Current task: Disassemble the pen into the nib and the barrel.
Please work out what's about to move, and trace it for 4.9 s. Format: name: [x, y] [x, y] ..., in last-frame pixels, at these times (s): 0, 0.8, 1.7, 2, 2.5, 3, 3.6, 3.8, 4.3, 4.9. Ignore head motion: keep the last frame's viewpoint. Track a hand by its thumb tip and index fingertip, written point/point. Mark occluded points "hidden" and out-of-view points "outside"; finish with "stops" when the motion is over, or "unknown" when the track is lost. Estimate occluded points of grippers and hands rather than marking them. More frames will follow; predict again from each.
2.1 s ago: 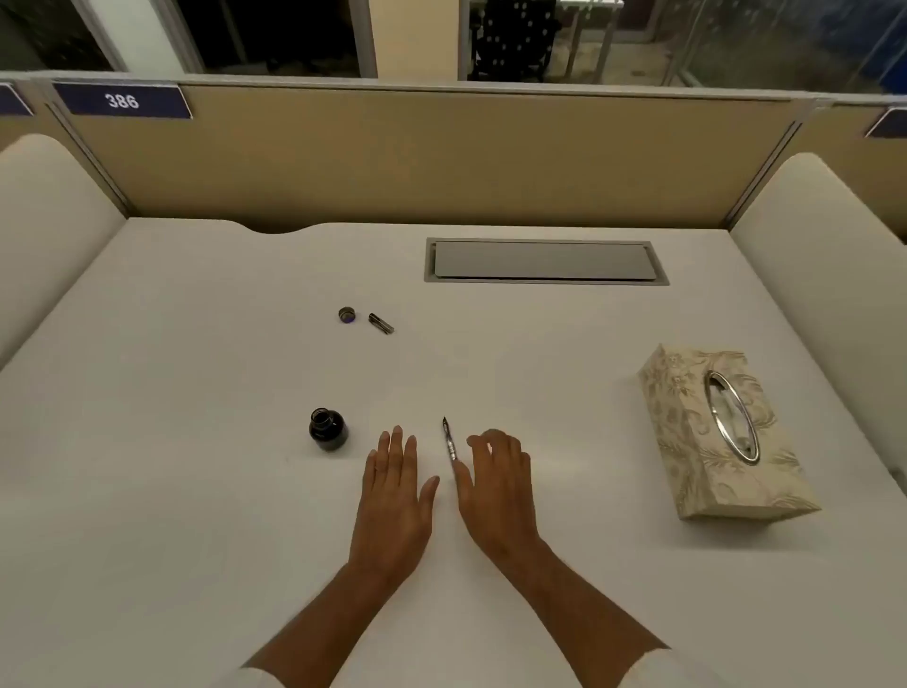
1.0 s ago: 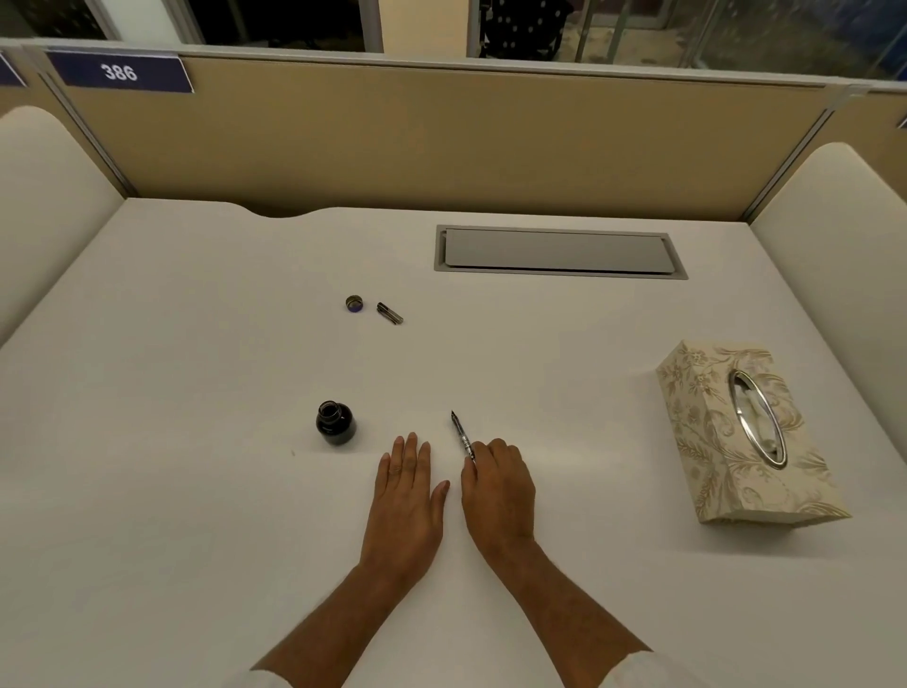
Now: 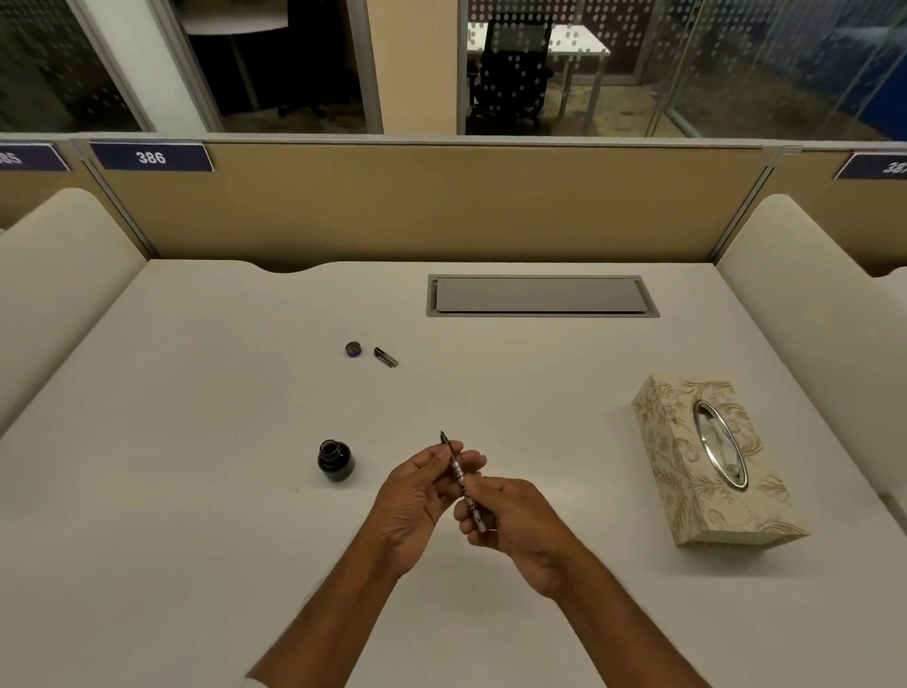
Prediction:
pen nib section with red-tipped converter: [455, 462] [471, 465] [468, 466] [472, 469] [476, 467] stops
silver patterned pen barrel: [475, 512] [493, 516] [494, 523] [500, 525] [499, 528] [502, 525] [504, 522] [505, 523] [510, 527] [512, 528]
left hand: [445, 449]/[461, 448] [470, 450]/[483, 447] [461, 451]/[473, 441] [464, 454]/[476, 444] [470, 453]/[484, 444] [469, 448]/[483, 441] [472, 447]/[485, 440] stops
right hand: [467, 479]/[449, 500] [486, 494]/[476, 498] [478, 505]/[477, 507] [481, 499]/[479, 502] [480, 503]/[478, 499] [484, 501]/[476, 495] [487, 494]/[476, 495] [486, 500]/[478, 493] [489, 502]/[489, 495] [490, 501]/[488, 498]

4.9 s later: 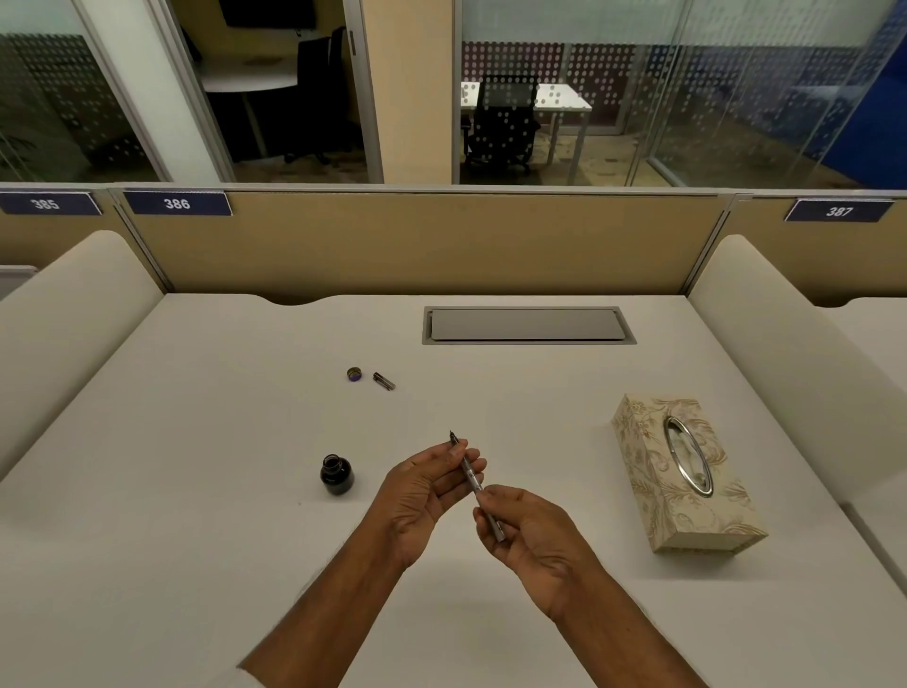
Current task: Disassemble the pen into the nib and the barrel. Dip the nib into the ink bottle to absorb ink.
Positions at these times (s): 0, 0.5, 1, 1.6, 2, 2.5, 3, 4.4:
pen nib section with red-tipped converter: [468, 467] [451, 457] [436, 479] [437, 484] [437, 487] [436, 491] [437, 492] [402, 483]
silver patterned pen barrel: [495, 522] [495, 526] [494, 493] [478, 484] [478, 479] [484, 484] stops
left hand: [465, 451]/[473, 449] [442, 436]/[445, 431] [427, 456]/[430, 453] [428, 463]/[432, 459] [427, 466]/[432, 461] [426, 469]/[430, 466] [427, 470]/[433, 466] [390, 464]/[399, 458]
right hand: [475, 497]/[475, 497] [485, 521]/[486, 512] [491, 495]/[488, 494] [484, 494]/[482, 500] [476, 500]/[479, 489] [477, 503]/[482, 482] [481, 503]/[485, 481] [428, 499]/[414, 526]

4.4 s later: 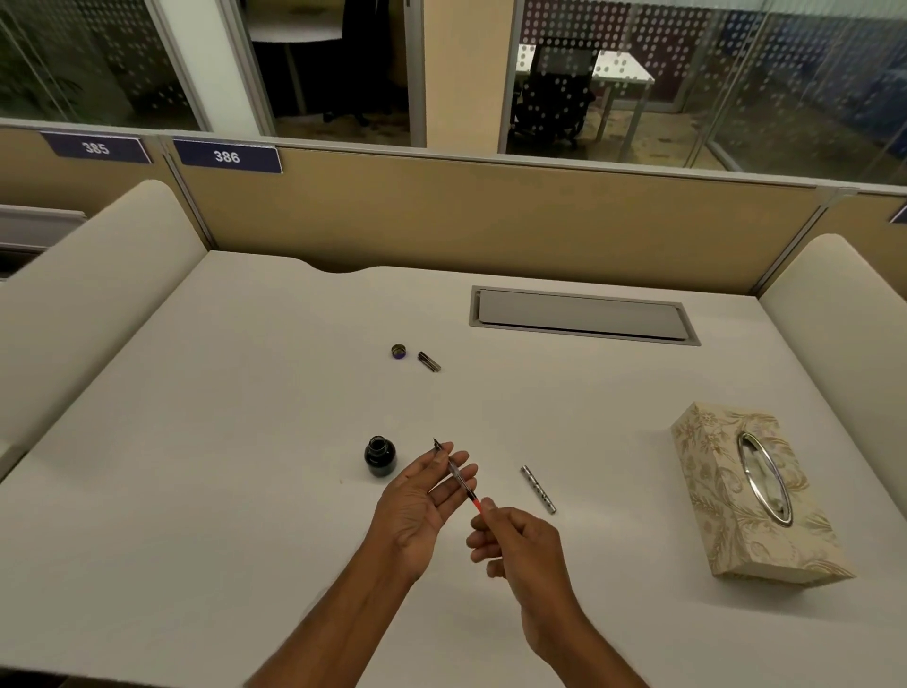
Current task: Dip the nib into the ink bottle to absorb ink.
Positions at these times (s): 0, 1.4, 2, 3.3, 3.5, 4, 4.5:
pen nib section with red-tipped converter: [459, 478] [396, 446] [388, 444] [381, 437] stops
left hand: [447, 457]/[455, 451] [394, 445]/[407, 439] [388, 441]/[405, 437] [383, 437]/[402, 432] [383, 436]/[399, 431] [383, 433]/[397, 427] [386, 434]/[407, 428]
right hand: [488, 500]/[472, 527] [414, 455]/[411, 457] [403, 448]/[396, 441] [397, 438]/[391, 438] [398, 436]/[392, 436] [391, 432]/[389, 439] [388, 427]/[389, 437]

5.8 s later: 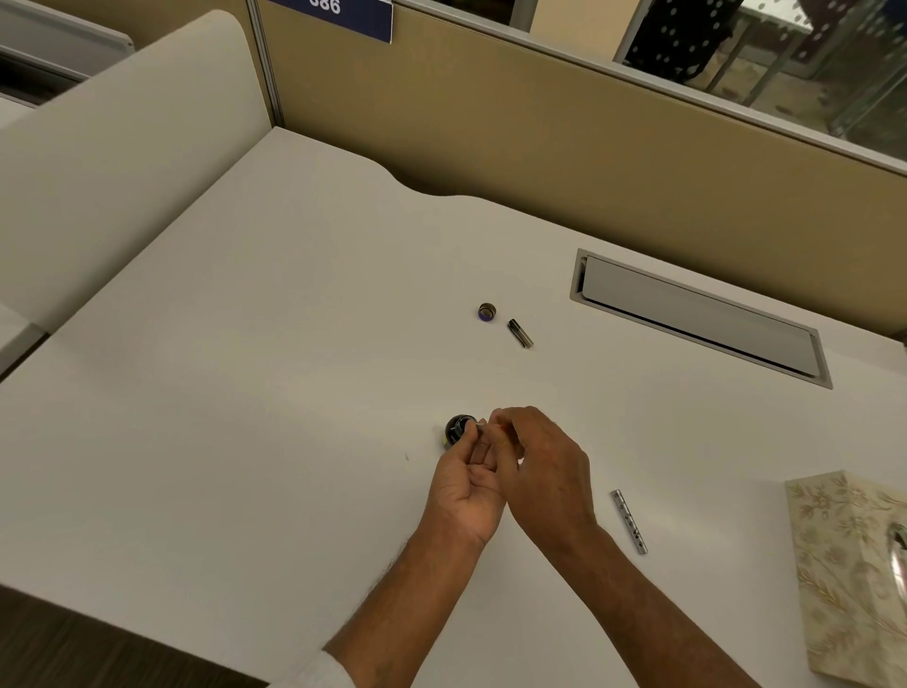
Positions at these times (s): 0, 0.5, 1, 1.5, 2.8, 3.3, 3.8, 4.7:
right hand: [497, 427]/[495, 429] [498, 421]/[501, 439] [502, 418]/[505, 438] [504, 427]/[499, 431] [498, 421]/[509, 446] [498, 423]/[493, 425] [497, 425]/[498, 438] [493, 420]/[502, 447]

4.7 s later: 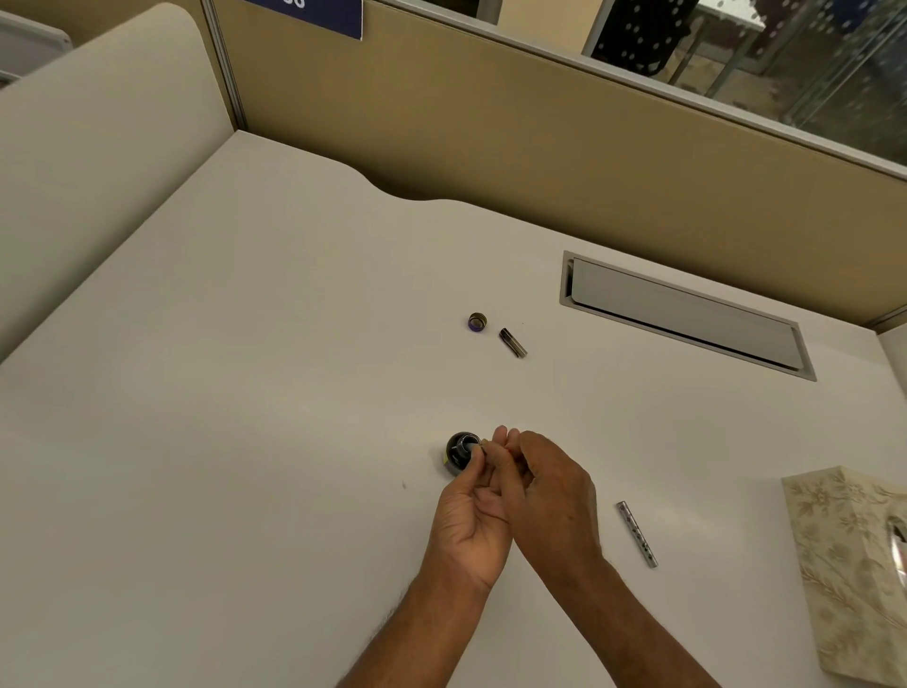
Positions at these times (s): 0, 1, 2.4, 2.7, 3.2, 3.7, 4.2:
right hand: [498, 445]/[511, 475] [509, 453]/[496, 449] [507, 450]/[496, 447] [504, 449]/[498, 442] [513, 450]/[503, 449] [514, 452]/[506, 456] [516, 460]/[508, 461]

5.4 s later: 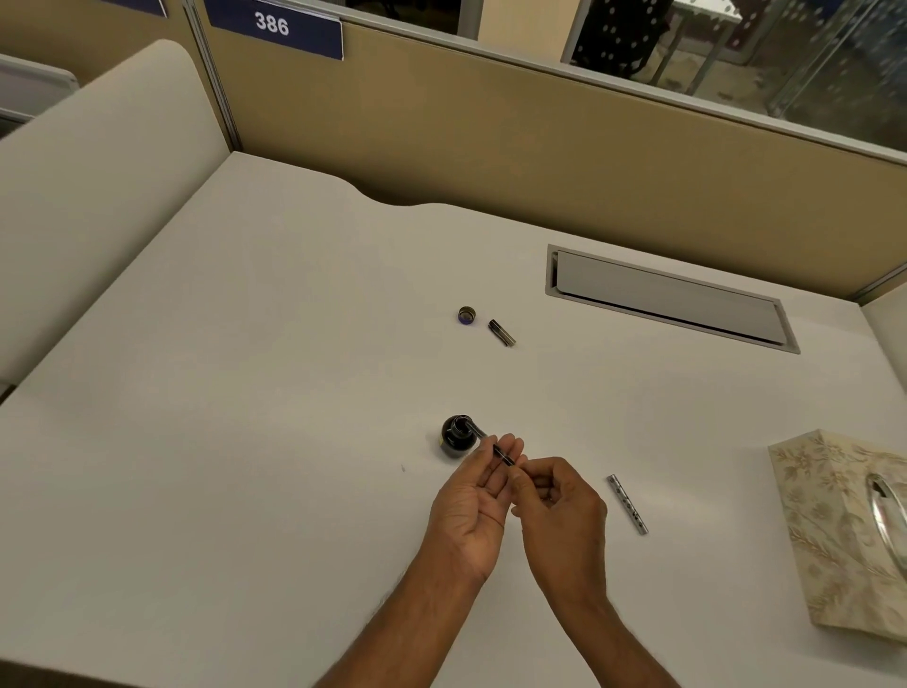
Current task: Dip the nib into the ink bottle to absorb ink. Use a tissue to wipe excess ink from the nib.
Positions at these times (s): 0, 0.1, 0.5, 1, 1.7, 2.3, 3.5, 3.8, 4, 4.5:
pen nib section with red-tipped converter: [496, 450] [496, 452] [500, 460] [515, 464] [602, 514] [804, 598] [843, 568] [862, 572] [870, 572] [879, 570]
left hand: [496, 446]/[509, 444] [497, 449]/[508, 447] [498, 457]/[506, 453] [519, 464]/[523, 461] [612, 515]/[618, 513] [813, 596]/[805, 583] [846, 557]/[848, 559] [866, 563]/[874, 569] [873, 561]/[885, 569] [888, 559]/[894, 564]
right hand: [520, 470]/[515, 471] [520, 472]/[515, 474] [521, 486]/[519, 492] [529, 508]/[525, 514] [606, 565]/[604, 568] outside outside outside outside outside

